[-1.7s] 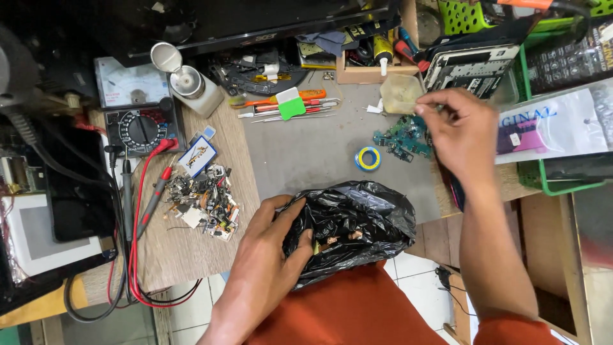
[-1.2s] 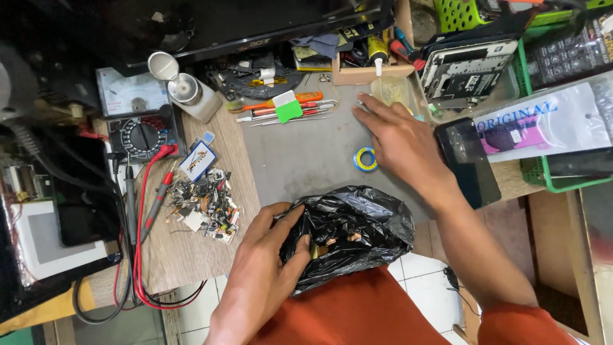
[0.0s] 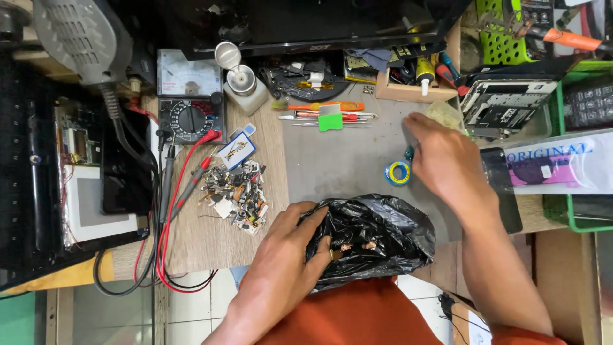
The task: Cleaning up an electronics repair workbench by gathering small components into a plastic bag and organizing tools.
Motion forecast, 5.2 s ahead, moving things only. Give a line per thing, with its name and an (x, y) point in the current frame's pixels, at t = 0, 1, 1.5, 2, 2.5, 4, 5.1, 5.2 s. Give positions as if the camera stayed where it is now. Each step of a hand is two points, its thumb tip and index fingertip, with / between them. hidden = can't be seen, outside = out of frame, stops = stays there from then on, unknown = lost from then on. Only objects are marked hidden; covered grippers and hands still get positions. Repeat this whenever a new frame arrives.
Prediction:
right hand: (432, 150)/(406, 120) (418, 150)/(395, 107) (427, 161)/(397, 122) (413, 160)/(394, 130) (390, 138)/(388, 137) (389, 140)/(389, 140) (394, 164)/(393, 157) (388, 143)/(388, 138)

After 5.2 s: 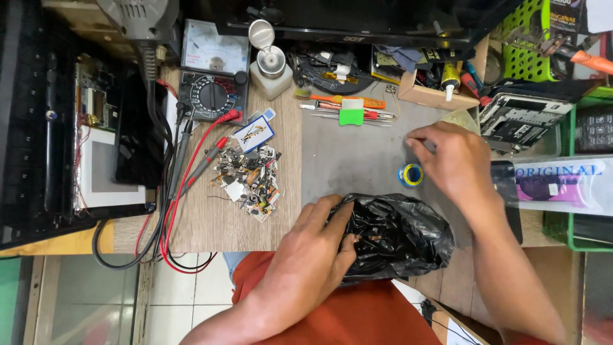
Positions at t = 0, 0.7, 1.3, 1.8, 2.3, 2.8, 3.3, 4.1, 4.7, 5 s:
black plastic bag: (395, 237) (389, 234) (383, 241) (365, 237) (367, 239) (375, 231) (381, 198) (407, 139) (442, 190) (436, 249)
left hand: (349, 238)/(352, 203) (344, 240)/(346, 203) (340, 247)/(342, 208) (334, 249)/(332, 209) (330, 248)/(330, 206) (343, 249)/(342, 208) (310, 226)/(354, 185) (349, 221)/(395, 160) (351, 215)/(355, 187) (398, 257)/(379, 196)
right hand: (409, 143)/(410, 138) (420, 171)/(414, 168) (358, 181)/(357, 177) (319, 147)/(318, 154) (360, 209)/(358, 211) (374, 230)/(395, 237) (415, 196)/(398, 206) (375, 195)/(409, 163) (501, 180)/(504, 147) (465, 258)/(464, 249)

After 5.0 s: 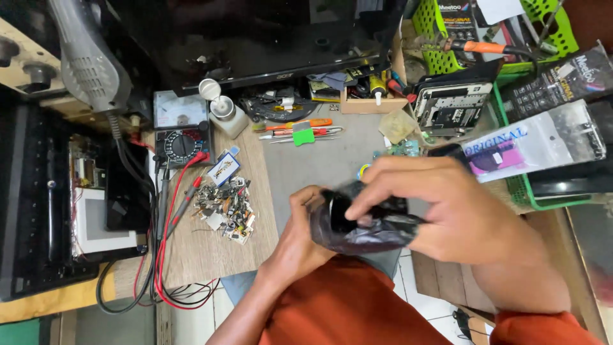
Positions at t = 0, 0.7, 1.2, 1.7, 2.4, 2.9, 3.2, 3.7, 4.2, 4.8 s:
black plastic bag: (366, 222) (440, 232) (448, 231) (385, 268) (289, 228) (309, 278) (321, 259) (311, 257) (305, 240) (307, 234)
left hand: (353, 243)/(321, 193) (348, 255)/(340, 251) (343, 273)/(333, 265) (316, 300)/(312, 317) (259, 227)/(275, 238) (318, 242)/(324, 284) (306, 257)/(309, 278) (304, 264)/(295, 248) (294, 235)/(290, 216) (302, 232)/(303, 229)
right hand: (373, 219)/(359, 207) (516, 205)/(487, 178) (390, 275)/(327, 253) (439, 265)/(424, 250) (333, 240)/(323, 229) (317, 288)/(312, 289) (311, 268)/(303, 265) (318, 242)/(313, 236) (306, 260)/(305, 223) (322, 234)/(317, 216)

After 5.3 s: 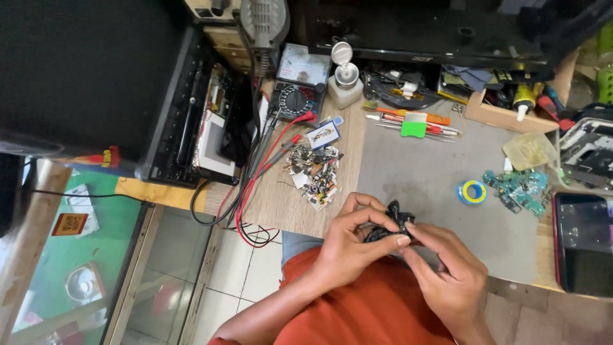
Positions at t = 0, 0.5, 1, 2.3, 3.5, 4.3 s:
black plastic bag: (391, 224) (398, 241) (393, 237) (403, 238) (402, 246) (397, 256)
left hand: (403, 237)/(397, 229) (403, 254)/(387, 246) (407, 249)/(408, 220) (397, 235)/(410, 229) (410, 258)/(412, 237) (416, 269)/(419, 258)
right hand: (403, 244)/(411, 224) (414, 255)/(416, 248) (412, 245)/(415, 242) (417, 252)/(419, 247) (423, 257)/(424, 254) (410, 273)/(414, 284)

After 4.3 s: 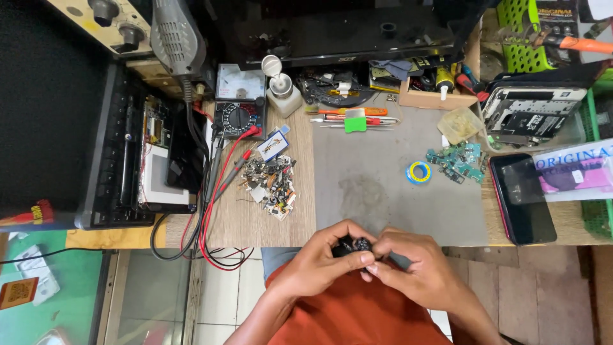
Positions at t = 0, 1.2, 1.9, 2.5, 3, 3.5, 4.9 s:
black plastic bag: (354, 249) (360, 273) (378, 262) (379, 251) (372, 218) (385, 184) (385, 184)
left hand: (372, 258)/(375, 247) (372, 287)/(376, 273) (379, 267)/(369, 265) (388, 246)/(389, 246) (373, 221)/(376, 206) (404, 242)/(403, 176) (281, 271)/(198, 247)
right hand: (369, 262)/(375, 272) (375, 278)/(384, 286) (403, 257)/(401, 269) (392, 247)/(395, 260) (393, 233)/(392, 206) (427, 155)/(350, 137) (314, 115)/(284, 93)

